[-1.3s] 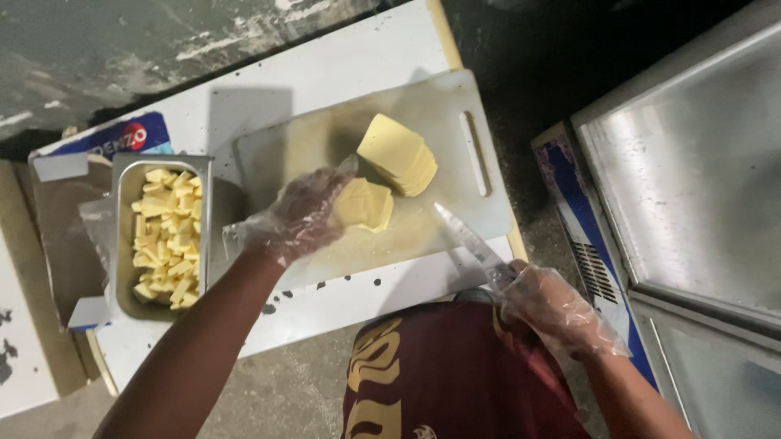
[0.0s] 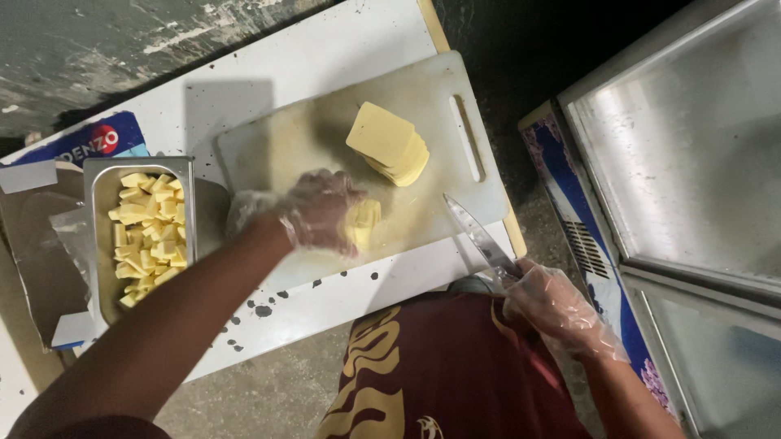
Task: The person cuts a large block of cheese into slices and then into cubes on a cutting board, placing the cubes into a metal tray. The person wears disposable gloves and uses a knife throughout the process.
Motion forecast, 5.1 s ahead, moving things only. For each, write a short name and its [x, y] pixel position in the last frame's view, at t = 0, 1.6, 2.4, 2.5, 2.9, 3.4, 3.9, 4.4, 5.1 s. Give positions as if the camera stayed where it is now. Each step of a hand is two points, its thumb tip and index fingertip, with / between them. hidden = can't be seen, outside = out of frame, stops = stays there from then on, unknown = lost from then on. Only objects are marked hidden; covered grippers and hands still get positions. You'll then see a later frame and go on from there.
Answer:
kitchen knife: [486, 244] [374, 220] [382, 229] [383, 222] [394, 222] [404, 226] [390, 236] stops
small cheese block: [362, 223] [354, 221] [346, 223] [345, 226] [357, 229] [357, 240] [358, 244] [351, 252] [364, 240]
left hand: [347, 256]/[360, 197] [343, 229]/[343, 182] [311, 265]/[330, 239] [345, 256]/[334, 217] [372, 243]/[353, 201] [366, 312]/[324, 270] [358, 294]/[340, 263] [377, 272]/[314, 245] [376, 250]/[332, 207]
right hand: [506, 284]/[508, 284] [404, 248]/[413, 239] [410, 275]/[405, 253] [413, 272]/[414, 261] [435, 241]/[437, 229] [442, 236]/[428, 226] [429, 260]/[425, 246] [433, 261]/[424, 249] [424, 251]/[432, 246]

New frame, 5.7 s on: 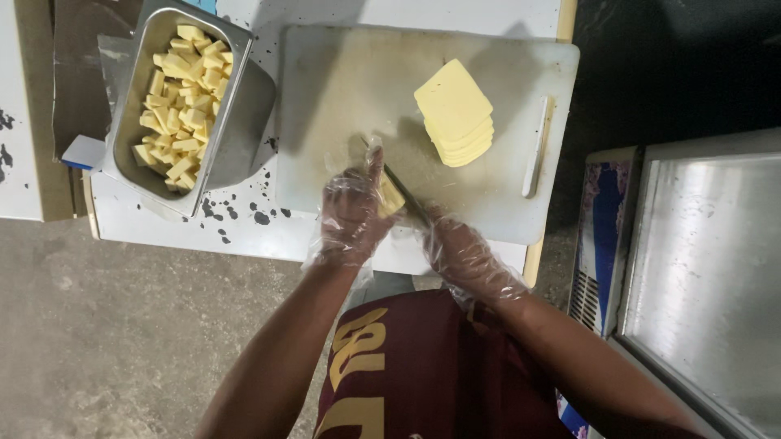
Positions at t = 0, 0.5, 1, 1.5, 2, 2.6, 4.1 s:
kitchen knife: [411, 201] [397, 195] [404, 200] [398, 203] [407, 200] [424, 200] [432, 193]
left hand: [407, 218]/[374, 143] [364, 239]/[344, 181] [319, 183]/[300, 137] [363, 69]/[371, 69] [388, 105]/[391, 78] [393, 116]/[391, 97] [375, 116]/[394, 86]
right hand: [436, 226]/[453, 222] [430, 236]/[434, 225] [435, 227]/[451, 230] [428, 229]/[442, 246] [439, 229]/[436, 211] [443, 230]/[456, 216] [466, 229]/[475, 217]

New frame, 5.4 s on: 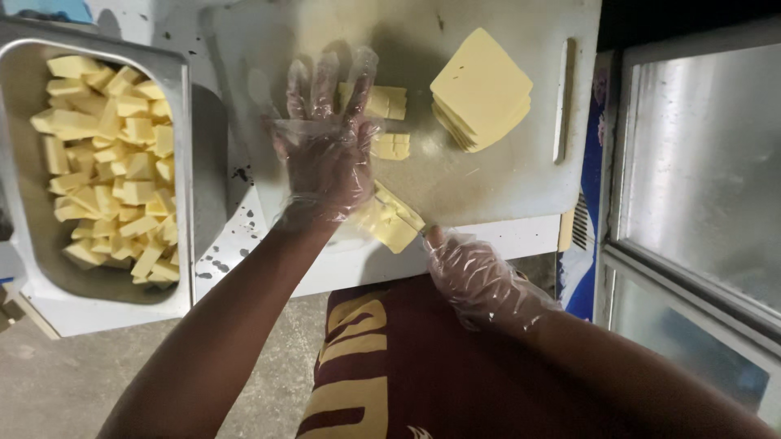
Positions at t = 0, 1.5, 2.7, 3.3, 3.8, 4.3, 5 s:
kitchen knife: [411, 223] [435, 221] [407, 236] [410, 232] [415, 235] [413, 232] [445, 214]
cheese slice: hidden [406, 179] [389, 134] stops
left hand: [373, 118]/[366, 62] [402, 212]/[413, 170] [362, 137]/[366, 85] [367, 140]/[363, 106] [367, 141]/[368, 101] [363, 146]/[345, 102] [408, 199]/[419, 172]
right hand: [444, 252]/[443, 230] [465, 239]/[453, 208] [442, 262]/[467, 253] [437, 260]/[437, 236] [442, 261]/[436, 230] [438, 254]/[430, 228] [462, 230]/[475, 217]

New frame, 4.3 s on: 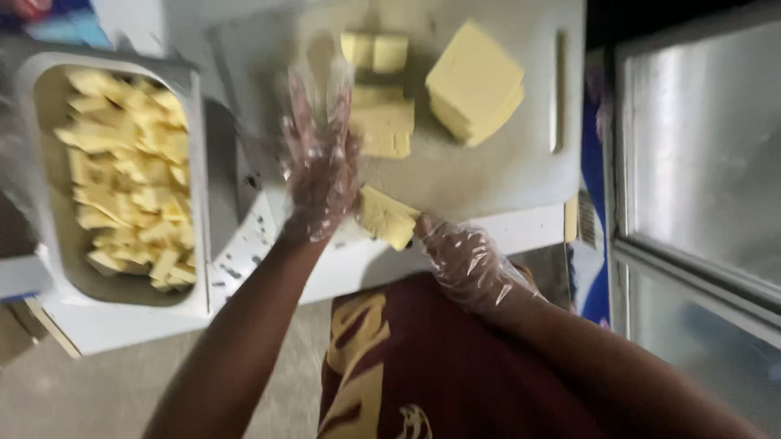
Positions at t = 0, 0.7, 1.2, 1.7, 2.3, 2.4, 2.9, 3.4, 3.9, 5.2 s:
kitchen knife: [410, 217] [438, 188] [430, 181] [428, 186] [461, 204] [457, 199] [402, 233] [395, 232] [394, 234] [398, 222]
cheese slice: hidden [407, 161] [398, 138] [400, 129] [436, 183] [425, 161] [436, 137] stops
left hand: [356, 130]/[336, 83] [401, 173]/[412, 150] [401, 176]/[401, 151] [394, 173]/[408, 139] [447, 230]/[441, 175] [454, 227]/[455, 165] [340, 125]/[339, 112] [350, 136]/[342, 105] [347, 137]/[331, 95] [302, 204]/[296, 151]
right hand: [436, 237]/[427, 212] [456, 202]/[469, 191] [459, 196]/[473, 192] [468, 191]/[503, 176] [482, 203]/[496, 207] [484, 202]/[498, 205] [443, 275]/[449, 253] [427, 265]/[430, 254] [430, 259]/[421, 235] [425, 255]/[419, 227]

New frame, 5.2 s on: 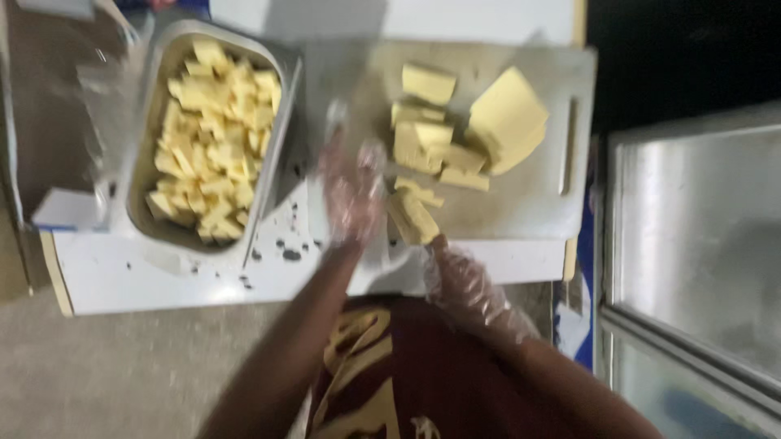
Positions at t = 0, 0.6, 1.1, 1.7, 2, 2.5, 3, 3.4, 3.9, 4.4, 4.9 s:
kitchen knife: [417, 232] [374, 207] [382, 196] [384, 191] [385, 202] [445, 203] [463, 261] [441, 269] [449, 258] [472, 238] [466, 237]
small cheese block: [412, 217] [376, 195] [381, 194] [379, 189] [363, 191] [395, 184] [378, 182] [378, 182] [384, 178] [402, 184] [384, 183]
left hand: [356, 186]/[360, 142] [385, 207]/[370, 186] [371, 193]/[360, 167] [375, 178]/[362, 163] [373, 182]/[367, 160] [435, 212]/[415, 166] [450, 269]/[445, 224] [422, 257]/[413, 222] [389, 180]/[373, 141] [421, 202]/[400, 157] [378, 188]/[346, 140]
right hand: [436, 266]/[437, 238] [395, 248]/[393, 244] [405, 235]/[397, 242] [400, 231]/[390, 248] [393, 241]/[396, 217] [456, 243]/[455, 221] [487, 257]/[473, 237] [467, 271]/[429, 252] [490, 267]/[482, 258] [520, 266]/[510, 248] [502, 273]/[493, 247]

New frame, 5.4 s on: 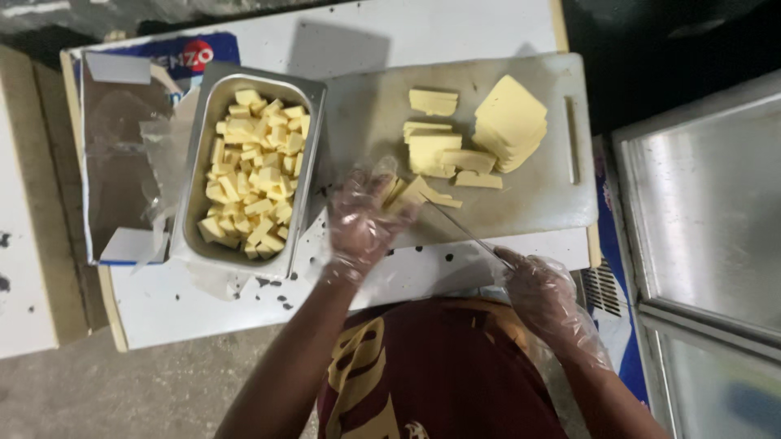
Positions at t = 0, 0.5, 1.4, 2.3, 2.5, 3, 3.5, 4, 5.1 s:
kitchen knife: [473, 238] [471, 231] [473, 242] [427, 218] [432, 213] [441, 217] [429, 224] [424, 225] [413, 233]
small cheese block: [400, 194] [405, 187] [392, 208] [385, 210] [400, 203] [404, 213] [395, 214] stops
left hand: [407, 205]/[386, 172] [418, 194]/[395, 166] [399, 213]/[378, 183] [399, 230]/[363, 191] [411, 221]/[379, 178] [423, 231]/[381, 188] [357, 121]/[373, 115] [363, 127]/[366, 110] [361, 139]/[368, 124]
right hand: [510, 270]/[499, 246] [504, 265]/[497, 245] [513, 278]/[512, 262] [472, 255]/[464, 238] [471, 256]/[463, 238] [476, 254]/[470, 241] [463, 249]/[459, 231] [457, 250]/[451, 231] [438, 255]/[437, 236]

